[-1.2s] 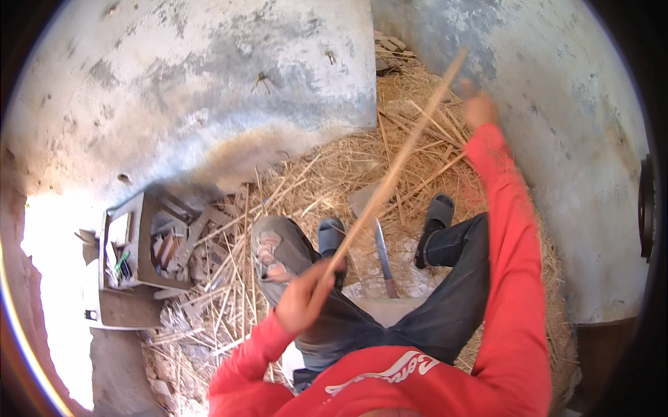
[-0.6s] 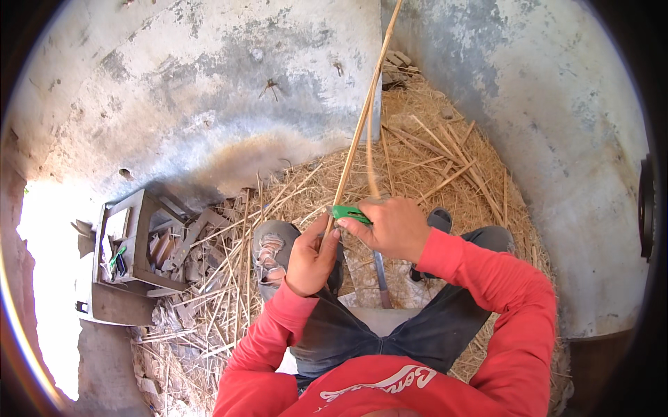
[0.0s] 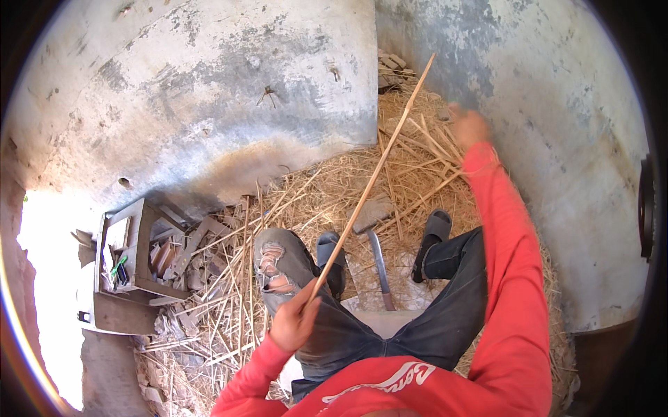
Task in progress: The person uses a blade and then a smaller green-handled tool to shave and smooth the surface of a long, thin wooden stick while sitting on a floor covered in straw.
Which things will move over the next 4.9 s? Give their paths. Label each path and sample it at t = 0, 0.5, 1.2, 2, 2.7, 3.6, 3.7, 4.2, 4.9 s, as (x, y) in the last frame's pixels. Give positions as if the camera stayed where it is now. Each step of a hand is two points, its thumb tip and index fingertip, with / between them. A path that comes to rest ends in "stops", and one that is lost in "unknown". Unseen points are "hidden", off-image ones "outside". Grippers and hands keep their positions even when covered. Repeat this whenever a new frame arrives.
long thin wooden stick: (362, 200) (328, 198) (381, 218) (346, 204) (354, 206) (328, 214) (336, 207) (359, 149) (344, 207)
green-handled utility knife: (395, 161) (423, 119) (455, 113) (360, 228) (367, 234) (450, 133) (427, 164) (363, 151) (372, 188)
left hand: (317, 301)/(315, 280) (312, 262)/(326, 249) (335, 296)/(344, 302) (334, 235)/(339, 258) (337, 244)/(336, 270) (303, 283)/(316, 297) (315, 276)/(329, 287) (365, 236)/(355, 208) (327, 263)/(333, 258)
right hand: (453, 101)/(464, 118) (425, 125)/(429, 135) (449, 113)/(459, 132) (359, 235)/(381, 226) (361, 244)/(387, 237) (451, 141)/(450, 162) (417, 169)/(415, 172) (357, 165)/(359, 159) (372, 202)/(380, 189)

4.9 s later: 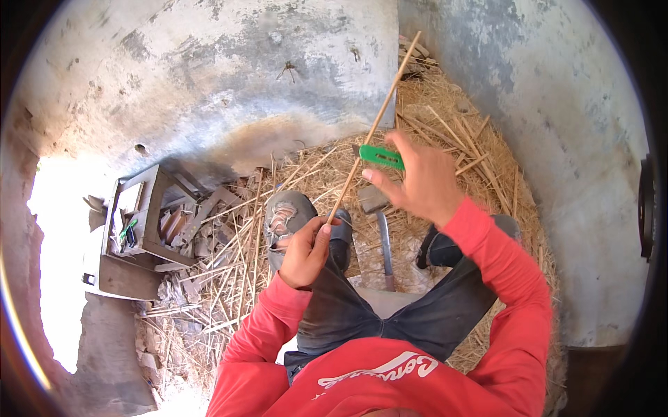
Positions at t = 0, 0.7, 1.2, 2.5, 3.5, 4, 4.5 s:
long thin wooden stick: (352, 175) (368, 217) (330, 191) (359, 221) (238, 219) (272, 249) (273, 240)
green-handled utility knife: (380, 156) (445, 112) (401, 161) (386, 197) (448, 146) (480, 117) (368, 246)
left hand: (330, 229)/(337, 225) (332, 280)/(338, 271) (313, 234)/(325, 246) (337, 260)/(337, 283) (236, 256)/(245, 272) (272, 305)/(256, 299) (274, 293)/(263, 287)
right hand: (378, 169)/(388, 159) (444, 120)/(448, 124) (395, 166)/(414, 176) (381, 207)/(400, 210) (481, 107)/(495, 133) (476, 117)/(486, 115) (447, 128)/(445, 95)

